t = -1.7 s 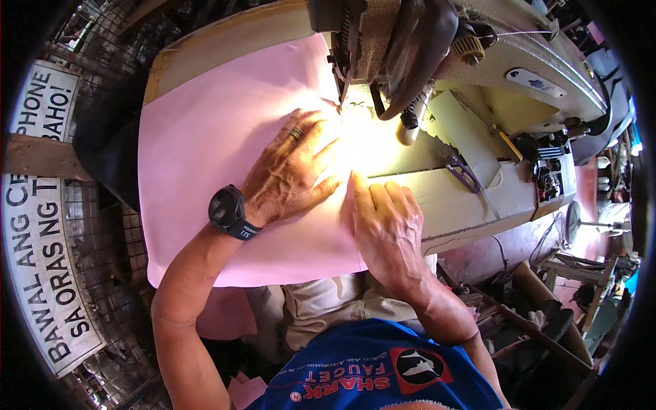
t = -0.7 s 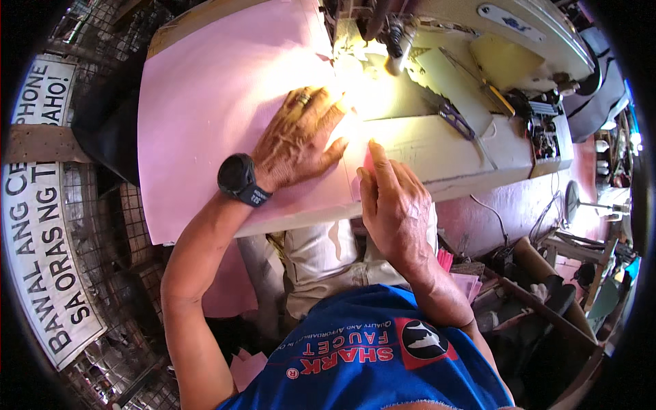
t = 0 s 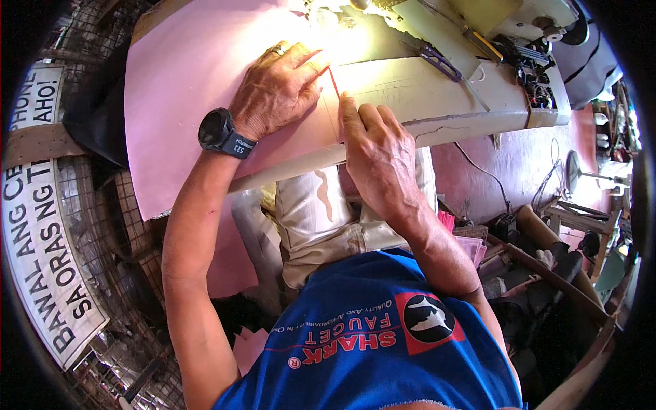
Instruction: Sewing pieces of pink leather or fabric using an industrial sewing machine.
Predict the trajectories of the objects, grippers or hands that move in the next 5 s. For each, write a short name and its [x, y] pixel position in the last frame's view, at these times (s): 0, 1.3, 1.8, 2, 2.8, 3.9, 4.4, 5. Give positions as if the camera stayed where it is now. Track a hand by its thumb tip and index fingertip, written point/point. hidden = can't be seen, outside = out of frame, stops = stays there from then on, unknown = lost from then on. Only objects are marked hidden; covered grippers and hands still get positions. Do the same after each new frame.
pink leather panel: [220, 87] [212, 50] [217, 46] [216, 44] [219, 46] [216, 42] [224, 24] [212, 25]
left hand: [317, 81]/[329, 61] [307, 65]/[313, 42] [311, 77]/[316, 56] [311, 68]/[315, 48] [310, 75]/[322, 54] [307, 84]/[323, 68] [301, 64]/[317, 43] [296, 55]/[306, 38]
right hand: [355, 139]/[353, 95] [341, 105]/[333, 71] [339, 88]/[329, 63] [336, 71]/[327, 55] [343, 90]/[337, 68] [361, 105]/[346, 82] [339, 76]/[333, 52] [328, 71]/[331, 43]

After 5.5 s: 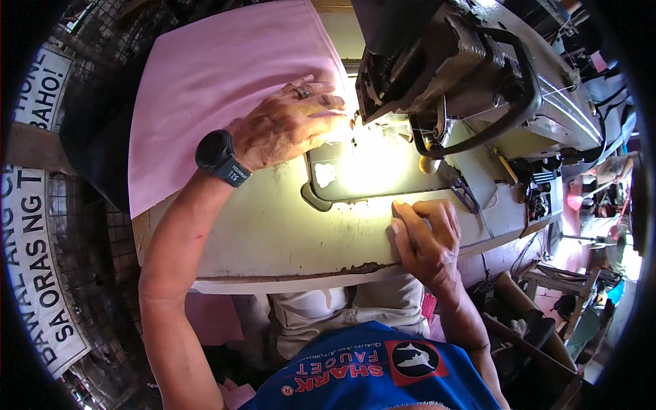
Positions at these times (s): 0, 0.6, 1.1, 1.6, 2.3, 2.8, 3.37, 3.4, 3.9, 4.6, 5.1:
pink leather panel: [236, 87] [204, 92] [236, 85] stops
pink leather panel: [213, 319] [213, 319] [213, 319] [213, 319] [219, 314] [250, 311] [321, 254] [316, 260] [250, 297] [280, 260] [284, 249]
left hand: [330, 139]/[345, 126] [162, 144]/[152, 127] [137, 261]/[133, 256] [227, 338]/[222, 337] [260, 384]/[265, 367] [109, 287]/[107, 262] [249, 269]/[238, 252] [240, 279]/[228, 266] [90, 266]/[76, 251] [340, 207]/[350, 192] [344, 189]/[358, 166]
right hand: [396, 225]/[399, 203] [378, 226]/[381, 210] [418, 182]/[414, 170] [423, 177]/[420, 162] [307, 381]/[272, 388] [340, 353]/[331, 328] [390, 252]/[393, 225] [382, 257]/[384, 230] [361, 322]/[365, 294] [372, 238]/[384, 210] [375, 221]/[384, 202]

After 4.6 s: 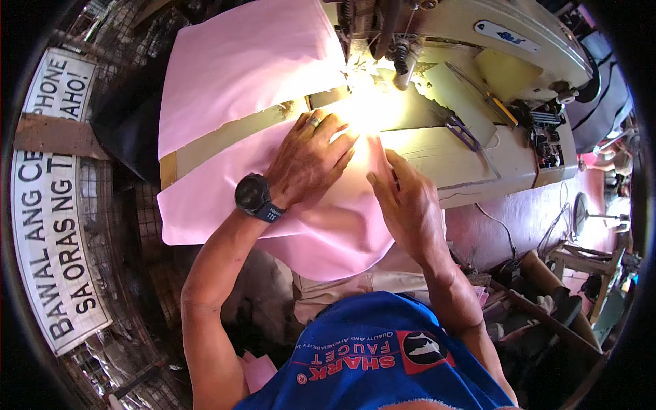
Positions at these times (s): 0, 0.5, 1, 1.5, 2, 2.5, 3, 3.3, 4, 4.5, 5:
pink leather panel: [297, 210] [302, 203] [302, 207] [302, 202] [303, 203] [296, 204] [282, 194] [281, 193] [278, 172] [274, 165] [275, 164]
left hand: [348, 151]/[355, 136] [352, 137]/[362, 116] [352, 135]/[356, 120] [348, 137]/[355, 122] [349, 137]/[357, 124] [351, 145]/[356, 130] [346, 135]/[357, 117] [346, 134]/[356, 113] [341, 111]/[348, 95] [335, 127]/[343, 108] [349, 147]/[371, 125]
right hand: [379, 176]/[389, 152] [381, 162]/[387, 143] [389, 179]/[383, 144] [381, 183]/[377, 149] [382, 182]/[378, 146] [374, 176]/[374, 147] [368, 166]/[369, 137] [367, 167]/[367, 135] [367, 149]/[365, 133] [381, 173]/[393, 141] [388, 190]/[391, 165]

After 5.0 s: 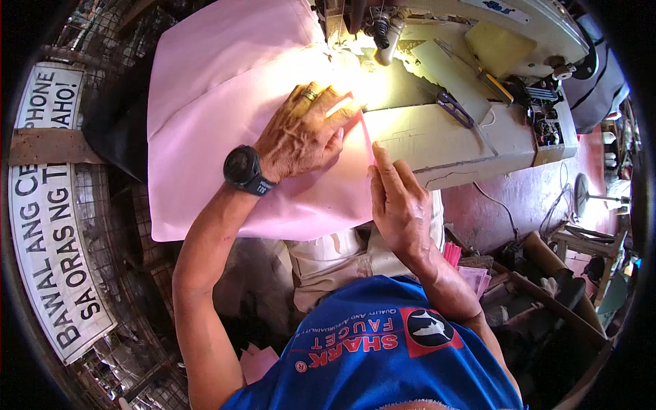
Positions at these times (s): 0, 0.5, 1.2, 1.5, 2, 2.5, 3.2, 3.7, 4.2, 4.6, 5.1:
pink leather panel: [231, 46] [231, 46] [231, 46] [231, 46] [231, 46] [231, 46] [204, 33] [207, 33] outside hidden [194, 181]
pink leather panel: [261, 154] [258, 159] [256, 148] [254, 142] [253, 133] [275, 132] [258, 136] stops
purple thread snips: [454, 108] [454, 108] [454, 108] [454, 108] [454, 108] [454, 108] [337, 17] [334, 13] hidden hidden hidden
left hand: [333, 130]/[354, 105] [329, 127]/[354, 104] [318, 129]/[341, 109] [323, 113]/[335, 96] [325, 121]/[335, 100] [314, 95]/[321, 83] [294, 16]/[295, 1] [293, 16]/outside outside unknown
right hand: [376, 172]/[377, 145] [381, 192]/[377, 145] [366, 203]/[363, 151] [363, 183]/[362, 136] [361, 160]/[357, 119] [399, 124]/[400, 88] [371, 19]/[364, 8] [366, 36]/[351, 25] [427, 137]/[424, 109] unknown

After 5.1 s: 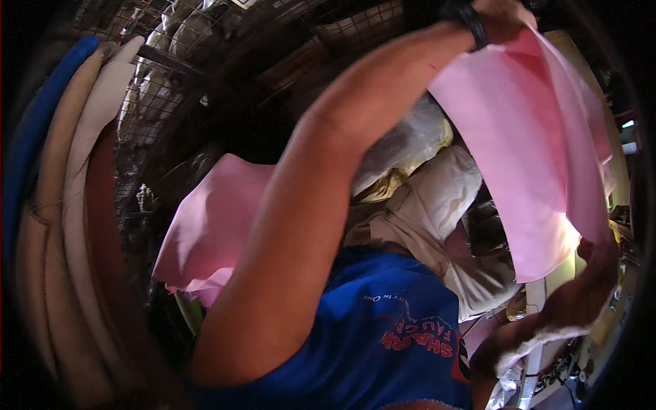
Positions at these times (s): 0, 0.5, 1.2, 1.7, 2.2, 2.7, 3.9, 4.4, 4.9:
pink leather panel: [543, 123] [223, 149] [323, 197] stops
pink leather panel: [502, 195] [502, 195] [502, 195] [566, 165] [553, 153] [551, 162] [568, 165] [575, 157] [579, 152]
left hand: [531, 33]/[533, 32] [138, 154]/[141, 146] [222, 81]/[225, 75] [502, 81]/[511, 53] [564, 228]/[577, 240] [565, 231]/[572, 239] [559, 226]/[571, 231] [563, 220]/[573, 221] [568, 227]/[577, 227]
right hand: [600, 247]/[603, 227] [280, 262]/[264, 243] [508, 245]/[530, 219] [546, 258]/[558, 260] [539, 263]/[550, 262] [530, 269]/[553, 260] [523, 271]/[553, 258] [541, 258]/[562, 243] [555, 247]/[571, 236]

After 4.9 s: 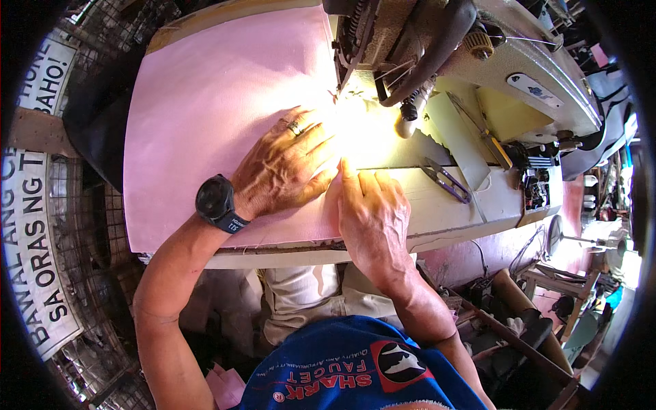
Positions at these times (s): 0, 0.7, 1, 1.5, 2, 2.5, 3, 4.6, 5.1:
pink leather panel: [231, 128] [225, 138] [215, 144] [209, 153] [222, 151] [228, 152] [235, 162] [235, 76] [235, 63]
left hand: [330, 168]/[337, 147] [336, 173]/[343, 141] [342, 174]/[350, 151] [343, 174]/[357, 150] [337, 177]/[352, 155] [337, 195]/[354, 177] [335, 193]/[353, 177] [311, 152]/[328, 131] [314, 130]/[326, 107]
right hand: [350, 194]/[346, 162] [354, 197]/[363, 176] [361, 198]/[370, 178] [368, 201]/[372, 180] [360, 219]/[364, 185] [361, 234]/[378, 189] [357, 243]/[363, 199] [341, 197]/[357, 157] [342, 181]/[355, 141]

